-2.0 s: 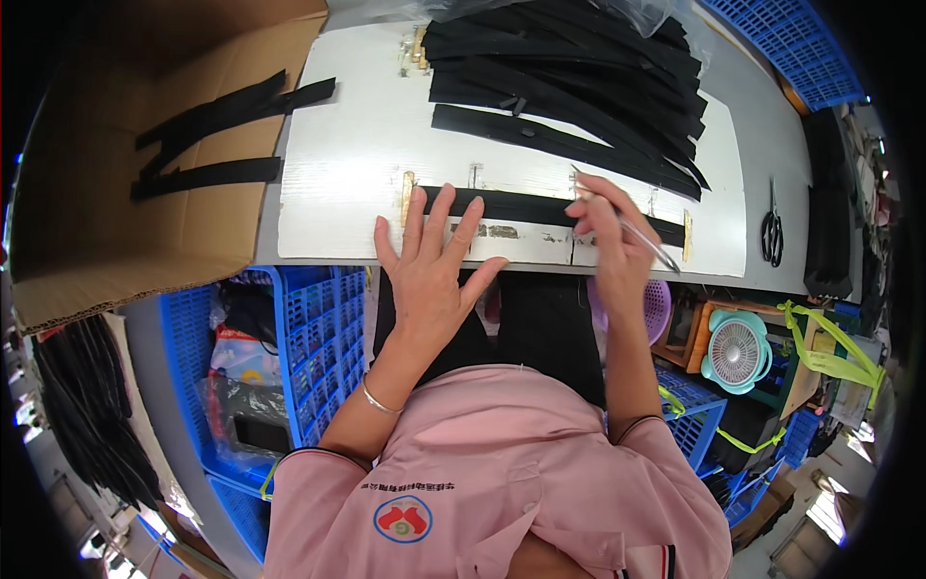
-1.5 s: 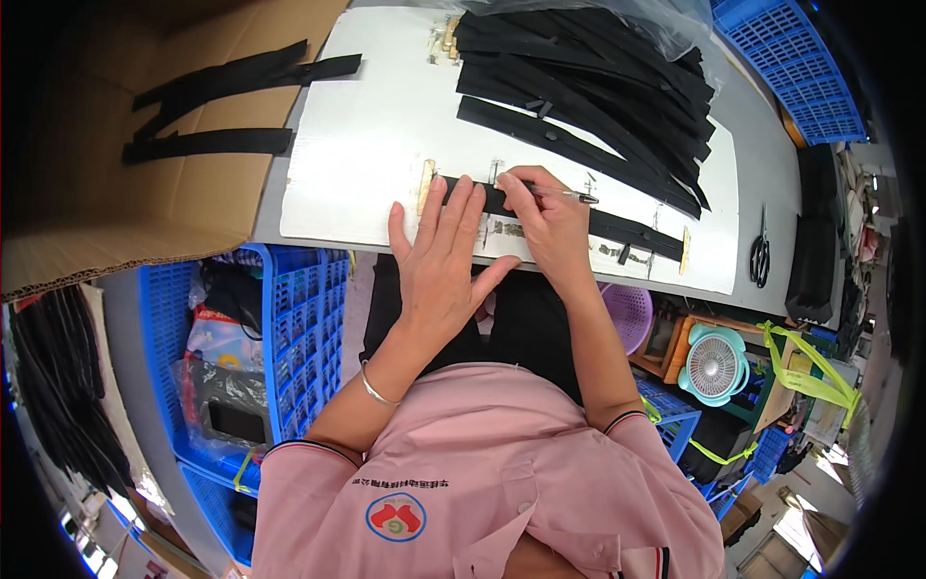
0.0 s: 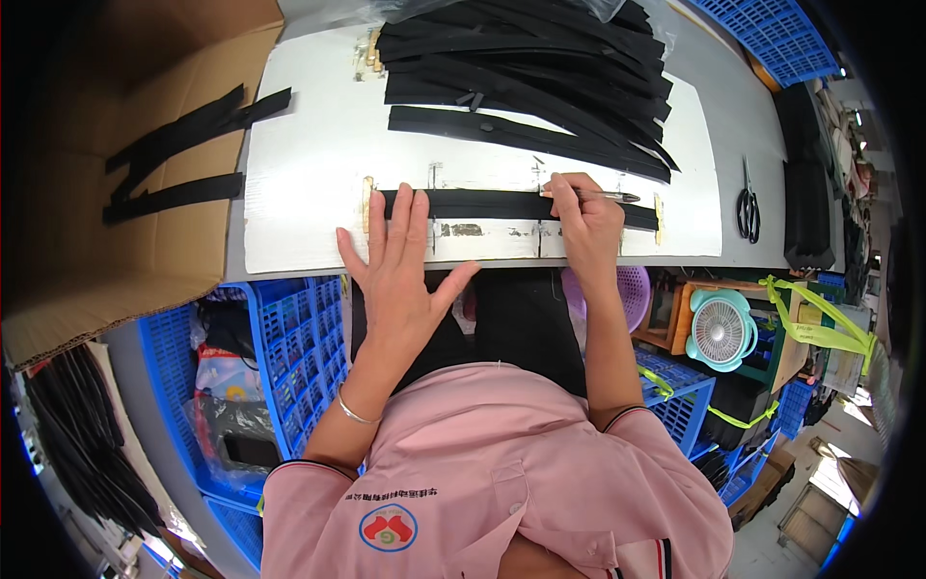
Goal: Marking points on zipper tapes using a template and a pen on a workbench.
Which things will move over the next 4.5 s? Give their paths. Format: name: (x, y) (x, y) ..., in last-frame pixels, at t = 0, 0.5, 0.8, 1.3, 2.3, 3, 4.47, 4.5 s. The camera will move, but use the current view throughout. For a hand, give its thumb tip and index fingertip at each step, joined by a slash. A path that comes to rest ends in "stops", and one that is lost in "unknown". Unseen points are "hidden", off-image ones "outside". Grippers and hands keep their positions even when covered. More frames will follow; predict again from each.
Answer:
clear marking pen: (596, 195) (587, 197) (585, 199) (636, 220) (645, 216) (665, 223) (617, 272) (613, 276)
black zipper tape: (514, 204) (525, 207) (527, 206) (530, 205) (522, 208) (509, 206) (482, 217) (487, 219)
left hand: (470, 265)/(420, 197) (545, 274)/(522, 208) unknown
right hand: (555, 180)/(549, 186) (548, 183)/(545, 192) (545, 192)/(541, 199) (596, 200)/(580, 203) (617, 200)/(617, 200) (629, 213)/(621, 221) (596, 228)/(611, 205) (588, 237)/(604, 213)

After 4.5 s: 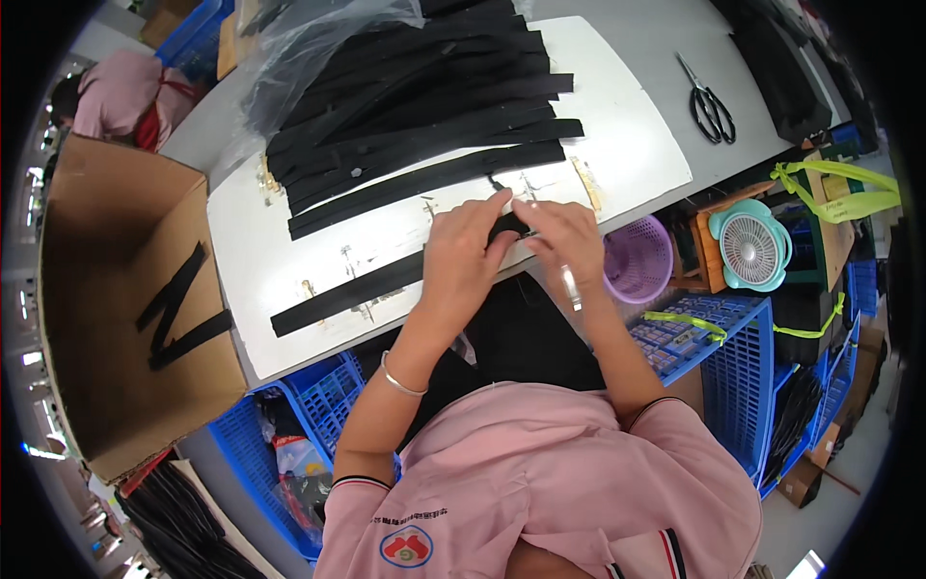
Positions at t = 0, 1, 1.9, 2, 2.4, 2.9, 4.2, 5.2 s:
clear marking pen: (561, 266) (622, 229) (404, 234) (402, 236) (400, 246) (477, 209) (485, 201) (585, 162)
black zipper tape: (412, 269) (449, 238) (440, 241) (441, 242) (442, 242) (432, 244) (447, 239) (446, 240)
left hand: (510, 239)/(510, 198) (385, 313)/(354, 282) (394, 308)/(358, 280) (395, 308)/(359, 279) (395, 307)/(358, 281) (391, 308)/(357, 281) (460, 286)/(435, 250) (531, 217)/(523, 197)
right hand: (523, 238)/(521, 210) (595, 203)/(590, 170) (369, 257)/(376, 253) (370, 256)/(377, 250) (371, 272)/(384, 271) (427, 228)/(429, 230) (453, 228)/(458, 228) (541, 171)/(537, 174)

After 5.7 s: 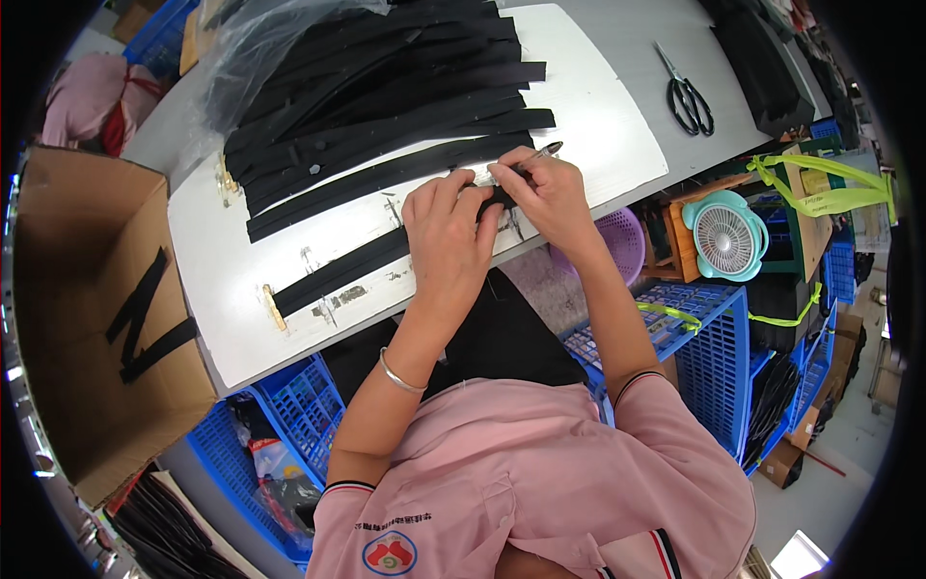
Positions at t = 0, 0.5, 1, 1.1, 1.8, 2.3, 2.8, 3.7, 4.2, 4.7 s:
clear marking pen: (531, 159) (544, 167) (553, 168) (562, 164) (577, 186) (560, 185) (515, 173) (564, 244) (580, 235) (614, 179)
black zipper tape: (405, 239) (406, 240) (419, 232) (423, 229) (420, 231) (408, 231) (392, 198) stops
black zipper tape: (161, 347) (161, 347) (161, 347) (161, 347) (160, 343) (160, 353) (168, 356) (412, 249) (418, 242) (418, 243)
left hand: (495, 212)/(485, 195) (496, 212)/(485, 197) (504, 209)/(494, 190) (512, 207)/(500, 188) (200, 332)/(185, 316) (187, 342)/(178, 320) (190, 319)/(185, 310) (443, 268)/(440, 233) (470, 269)/(461, 222) (471, 268)/(461, 222)
right hand: (496, 169)/(498, 170) (505, 184)/(507, 190) (512, 182)/(520, 190) (520, 180)/(528, 186) (526, 174)/(524, 165) (511, 167)/(508, 157) (480, 178)/(486, 137) (533, 226)/(537, 187) (550, 203)/(545, 173) (570, 157)/(557, 146)

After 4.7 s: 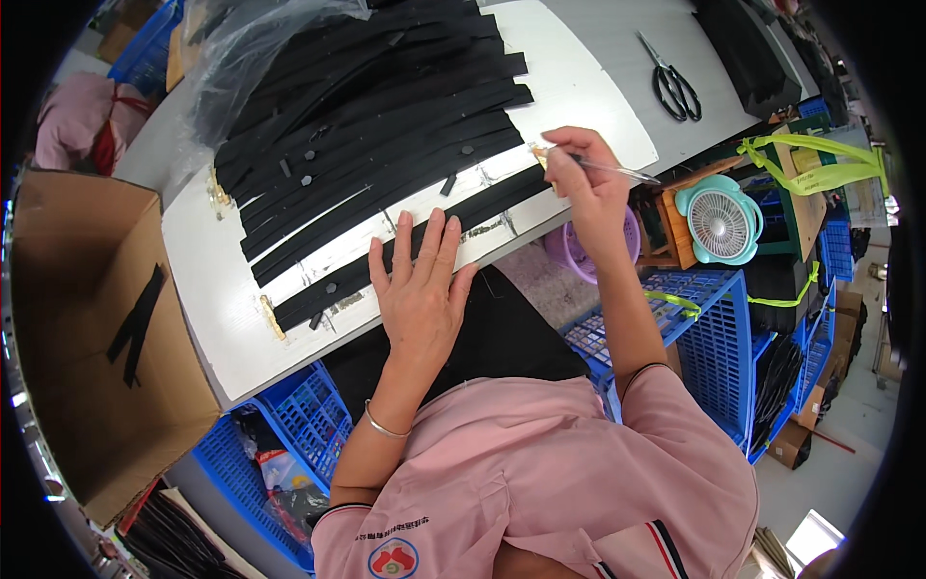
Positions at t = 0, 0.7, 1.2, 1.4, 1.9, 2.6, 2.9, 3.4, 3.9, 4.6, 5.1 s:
clear marking pen: (605, 168) (538, 167) (542, 171) (535, 171) (556, 162) (455, 194) (461, 199) (462, 204) (470, 197) (372, 222) (343, 236)
black zipper tape: (412, 243) (403, 247) (404, 247) (400, 247) (405, 244) (394, 252) (393, 252) (393, 255) (396, 251) (384, 257) (390, 256)
left hand: (466, 266)/(455, 220) (469, 265)/(457, 220) (469, 264)/(457, 219) (469, 265)/(455, 219) (436, 294)/(405, 254) (439, 291)/(409, 252) (441, 290)/(410, 252) (441, 301)/(405, 260) (414, 323)/(374, 291) (361, 317)/(331, 291) (362, 313)/(331, 294)
right hand: (559, 149)/(546, 138) (496, 173)/(503, 176) (502, 185)/(508, 192) (498, 185)/(503, 193) (513, 170)/(512, 179) (407, 221)/(415, 216) (412, 223)/(419, 218) (420, 236)/(424, 237) (426, 224)/(433, 231) (327, 262)/(330, 256) (313, 272)/(326, 266)

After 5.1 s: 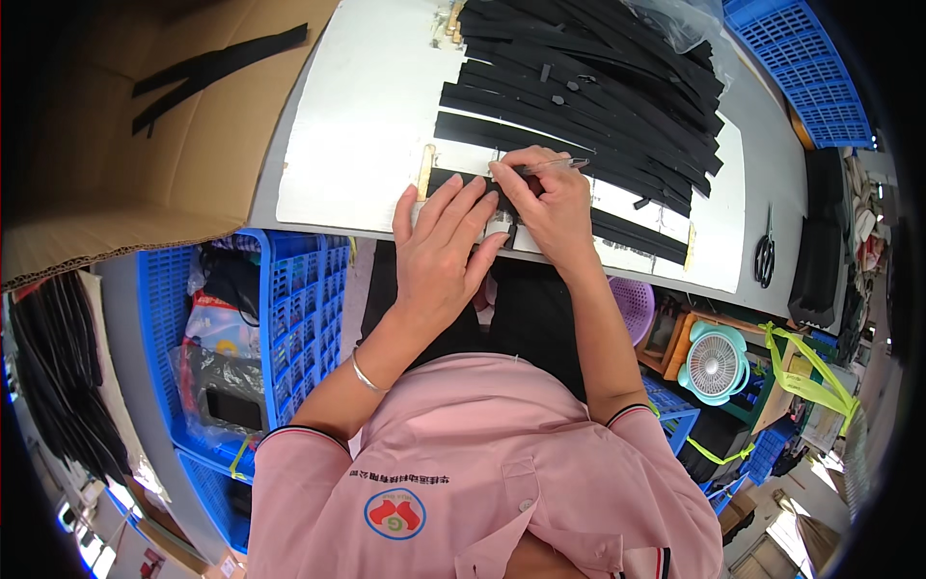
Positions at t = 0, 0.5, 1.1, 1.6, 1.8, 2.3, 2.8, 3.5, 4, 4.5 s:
clear marking pen: (547, 166) (543, 184) (554, 204) (593, 209) (606, 182) (624, 286) (631, 296) (689, 242) (676, 236) (676, 241)
black zipper tape: (576, 214) (579, 217) (572, 215) (573, 160) (581, 125) (580, 151) stops
black zipper tape: (220, 58) (220, 58) (220, 58) (211, 66) (217, 62) (423, 166) (562, 225) (587, 212) stops
left hand: (496, 237)/(488, 200) (487, 237)/(472, 199) (485, 231)/(475, 194) (281, 58)/(275, 39) (278, 56)/(274, 48) (517, 176)/(526, 158) (597, 258)/(613, 230) (597, 268)/(616, 225) stops
right hand: (492, 169)/(500, 173) (493, 193)/(501, 195) (504, 212)/(506, 200) (583, 188)/(584, 152) (594, 158)/(596, 123) (616, 249)/(641, 223) (618, 271)/(649, 246) (663, 224)/(660, 219) (657, 220)/(652, 223) (648, 230)/(646, 241)

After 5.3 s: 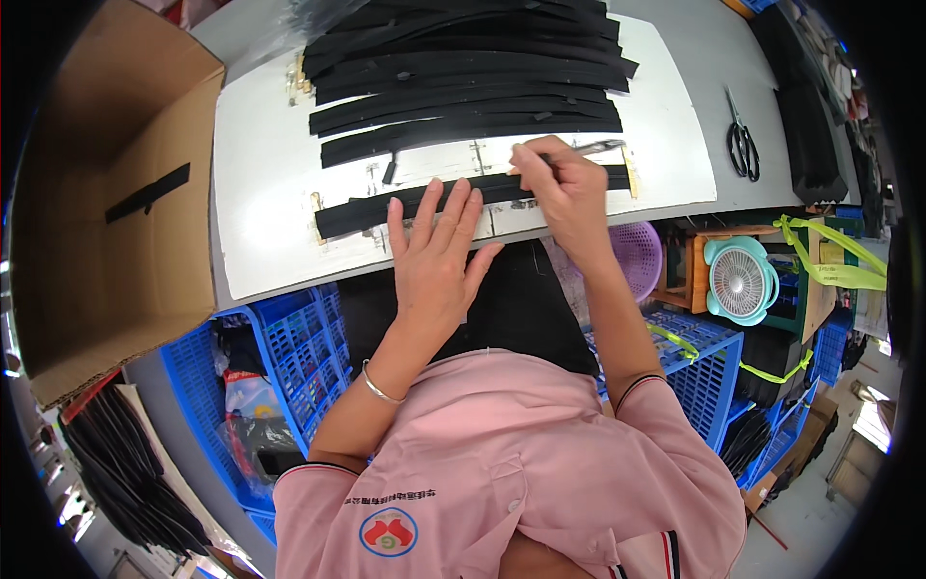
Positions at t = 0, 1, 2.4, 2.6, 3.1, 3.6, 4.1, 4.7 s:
clear marking pen: (572, 153) (524, 164) (550, 154) (470, 157) (421, 158) (423, 175) (450, 195) (509, 148)
black zipper tape: (477, 191) (475, 192) (468, 193) (464, 195) (466, 193) (472, 193) (462, 196) (465, 124)
left hand: (491, 247)/(477, 195) (494, 246)/(476, 195) (411, 256)/(376, 212) (416, 258)/(377, 213) (421, 257)/(381, 213) (423, 256)/(382, 213) (404, 252)/(365, 209) (196, 172)/(188, 161)
right hand: (518, 153)/(514, 161) (486, 179)/(490, 184) (497, 155)/(495, 166) (407, 176)/(415, 172) (381, 184)/(391, 184) (380, 210)/(391, 207) (397, 217)/(395, 209) (481, 132)/(481, 85)

